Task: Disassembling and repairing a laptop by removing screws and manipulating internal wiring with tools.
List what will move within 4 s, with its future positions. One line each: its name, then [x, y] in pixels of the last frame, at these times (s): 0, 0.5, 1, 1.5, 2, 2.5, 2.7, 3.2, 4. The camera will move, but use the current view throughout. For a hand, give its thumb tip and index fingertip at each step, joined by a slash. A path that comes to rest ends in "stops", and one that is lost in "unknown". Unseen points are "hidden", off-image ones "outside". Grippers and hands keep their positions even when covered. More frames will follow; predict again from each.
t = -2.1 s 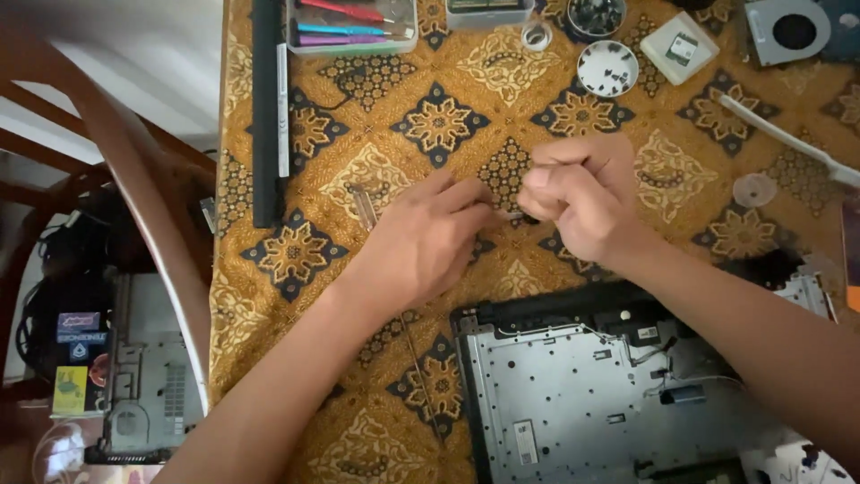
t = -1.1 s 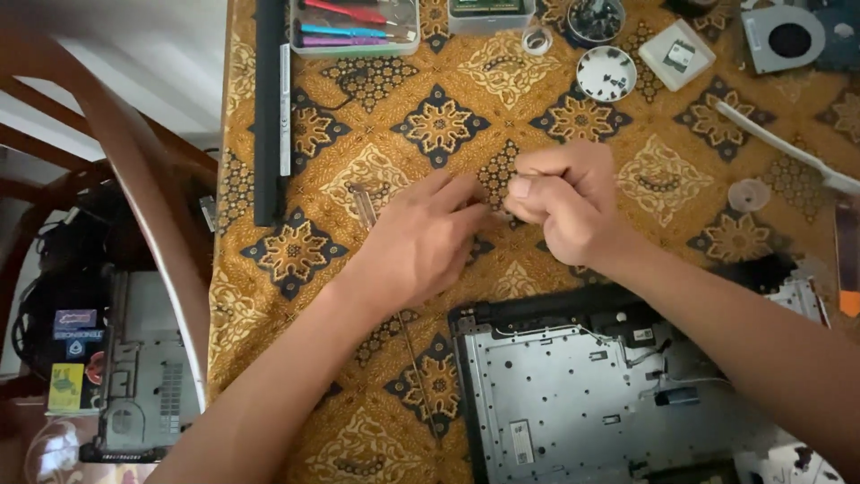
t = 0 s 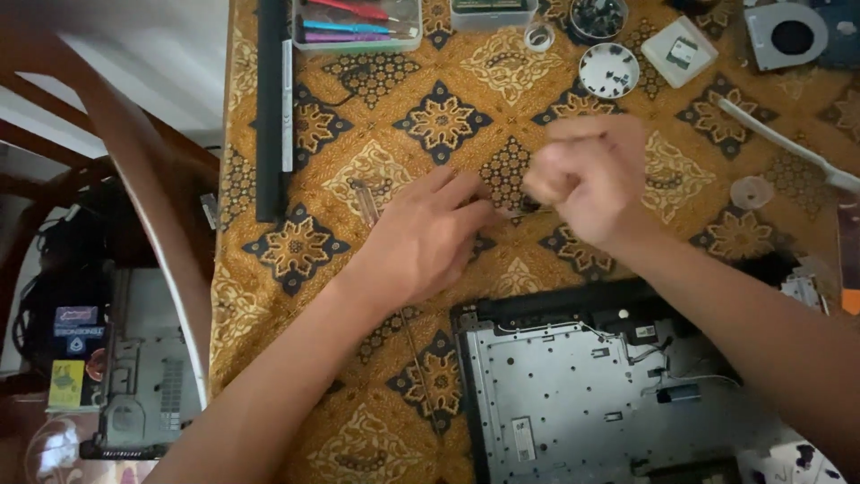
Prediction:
metal tweezers: [509, 212] [512, 216] [517, 212] [502, 215] [562, 282] [568, 351] [588, 371] [593, 409] [587, 450]
left hand: [476, 219]/[484, 230] [476, 224]/[481, 233] [469, 220]/[494, 221] [473, 219]/[492, 204] [524, 275]/[551, 276] [549, 368]/[564, 355] [573, 395]/[572, 377] [581, 438]/[572, 417] [570, 483]/outside
right hand: [557, 151]/[584, 190] [561, 160]/[611, 193] [572, 173]/[622, 192] [625, 178]/[673, 223] [602, 307]/[601, 257] [624, 359]/[626, 336] [627, 379]/[627, 351] [637, 426]/[625, 379] [661, 458]/[647, 409]

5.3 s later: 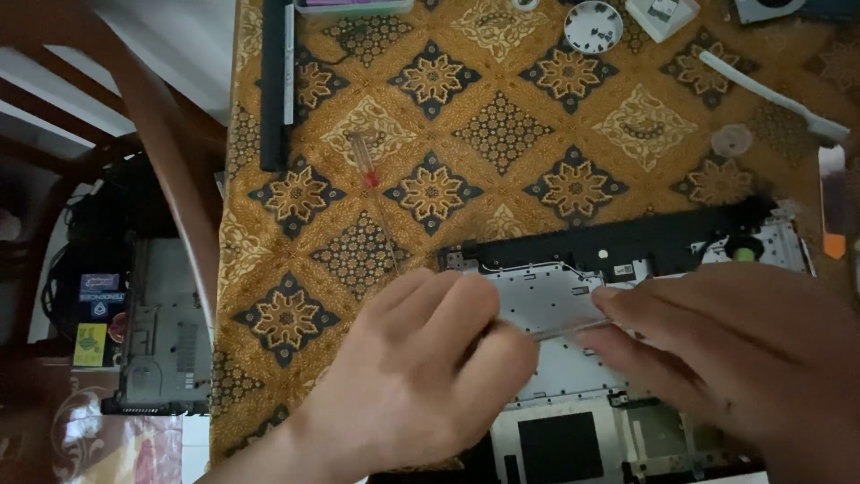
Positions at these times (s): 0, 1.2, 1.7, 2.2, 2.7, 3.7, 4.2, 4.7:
metal tweezers: [558, 331] [564, 367] [573, 397] [587, 449] [596, 442] [578, 455] [583, 456] [584, 428]
green screwdriver with black cap: [743, 253] [673, 273] [614, 314] [590, 374] [643, 345] [603, 355] [583, 370] [625, 339]
left hand: [531, 332]/[494, 354] outside/[546, 349] [540, 479]/[563, 393] outside/[591, 423] outside/[565, 411] outside/[551, 447] outside/[574, 425] outside/[537, 450]
right hand: [623, 382]/[594, 298] [668, 426]/[604, 341] [693, 467]/[614, 360] [640, 381]/[695, 354] [737, 431]/[662, 367] [660, 475]/[638, 418] [655, 445]/[628, 402] [662, 439]/[630, 413]

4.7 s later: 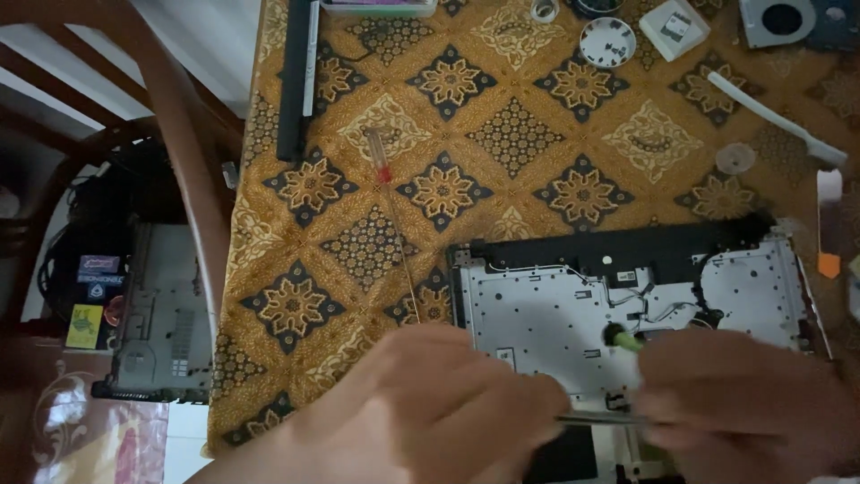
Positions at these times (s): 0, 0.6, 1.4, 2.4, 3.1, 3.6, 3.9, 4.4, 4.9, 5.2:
metal tweezers: [589, 419] [578, 387] [579, 442] [577, 428] [598, 425] [600, 441] [604, 443] [550, 405] [510, 377] [439, 269]
green screwdriver with black cap: [628, 342] [797, 321] [734, 311] [715, 320] [729, 329] [740, 334] [731, 332] [599, 375] [619, 325] [630, 323]
left hand: [577, 466]/[550, 430] outside/[538, 399] outside/[572, 423] [576, 456]/[572, 406] [610, 483]/[567, 416] outside/[589, 409] [585, 483]/[589, 406] outside/[543, 451] [447, 388]/[470, 387] [404, 279]/[423, 279]
right hand: [659, 440]/[630, 413] outside/[610, 415] outside/[604, 422] outside/[599, 418] [635, 468]/[615, 405] outside/[644, 413] outside/[620, 411] outside/[568, 445] [542, 400]/[531, 352] [592, 342]/[593, 297]

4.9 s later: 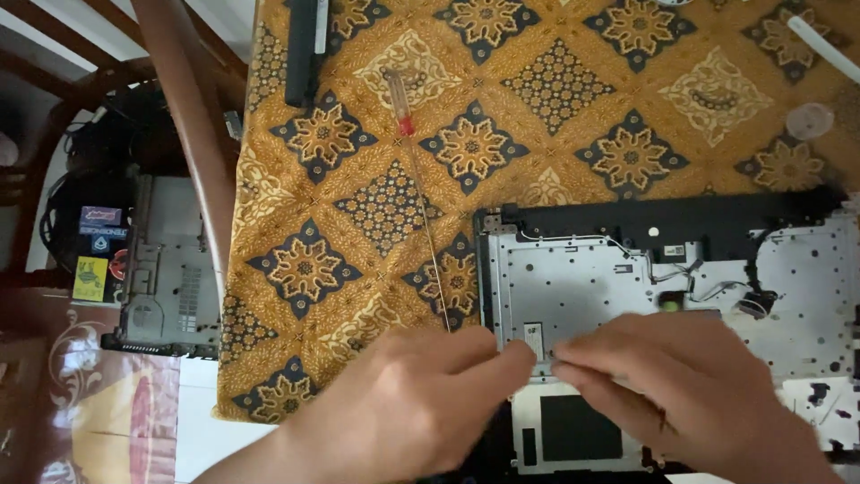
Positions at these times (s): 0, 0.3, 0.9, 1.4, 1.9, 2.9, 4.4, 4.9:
metal tweezers: [544, 358] [467, 237] hidden hidden [430, 228] [434, 228] [453, 240] [453, 240]
green screwdriver with black cap: [671, 307] [671, 303] hidden hidden hidden hidden hidden [607, 263]
left hand: [476, 368]/[504, 370] [428, 246]/[449, 247] [454, 235]/[480, 219] [455, 235]/[483, 212] [460, 234]/[482, 210] [462, 241]/[481, 211] [488, 240]/[490, 213] [489, 235]/[491, 207]
right hand: [575, 382]/[564, 330] [628, 321]/[629, 273] [641, 321]/[643, 285] [641, 321]/[645, 289] [642, 325]/[647, 290] [629, 327]/[641, 285] [580, 270]/[576, 231] [602, 296]/[597, 246]

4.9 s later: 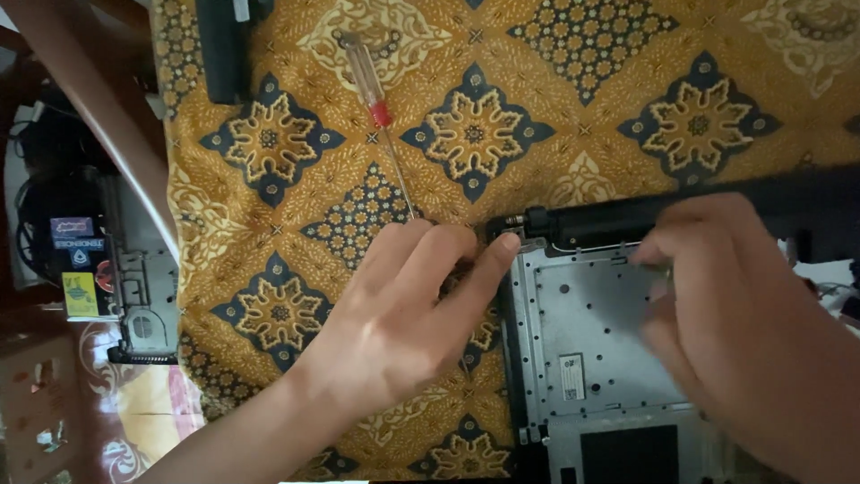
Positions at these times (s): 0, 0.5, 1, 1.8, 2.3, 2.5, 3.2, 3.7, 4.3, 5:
green screwdriver with black cap: [658, 269] [594, 240] [576, 248] [569, 241] [571, 238] hidden hidden hidden hidden hidden
left hand: [502, 265]/[503, 233] [490, 266]/[497, 242] [486, 265]/[494, 242] [502, 266]/[505, 244] [505, 271]/[505, 250] [512, 277]/[500, 264] [513, 274]/[508, 253] [512, 269]/[510, 257] stops
right hand: [652, 310]/[644, 248] [638, 284]/[608, 245] [622, 294]/[575, 250] [592, 243]/[632, 249] [593, 250]/[625, 249] [580, 240]/[662, 256] [576, 253]/[684, 270] [625, 235]/[686, 269] [622, 231]/[660, 254] [664, 216]/[702, 280]

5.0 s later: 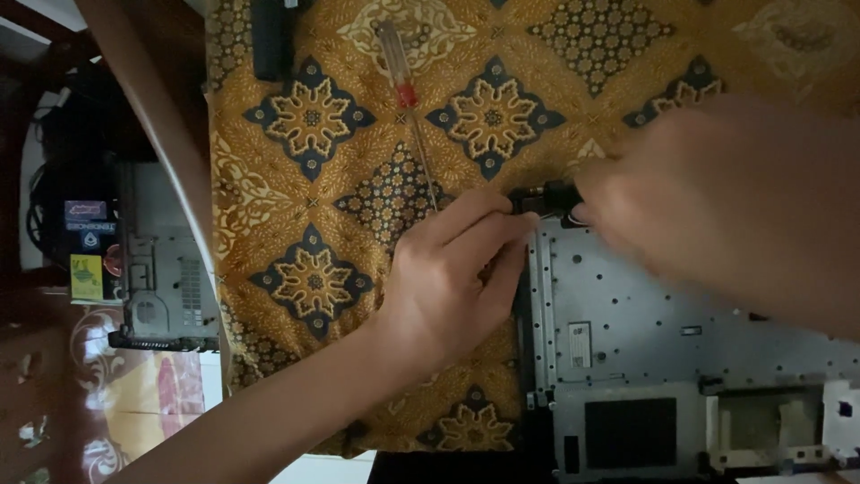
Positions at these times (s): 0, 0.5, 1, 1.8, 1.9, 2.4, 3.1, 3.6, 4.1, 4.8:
left hand: [523, 236]/[530, 228] [523, 230]/[529, 229] [522, 232]/[532, 228] [521, 236]/[528, 231] [520, 236]/[529, 232] [523, 236]/[533, 227] [524, 228]/[526, 227] [530, 228]/[538, 222] [528, 226]/[532, 227] [538, 221]/[554, 187]
right hand: [664, 196]/[698, 250] [618, 201]/[687, 241] [636, 196]/[673, 224] [640, 209]/[662, 246] [625, 209]/[624, 236] [634, 190]/[658, 233] [637, 194]/[629, 223] [632, 186]/[624, 215] [671, 192]/[676, 222] [620, 218]/[719, 238]

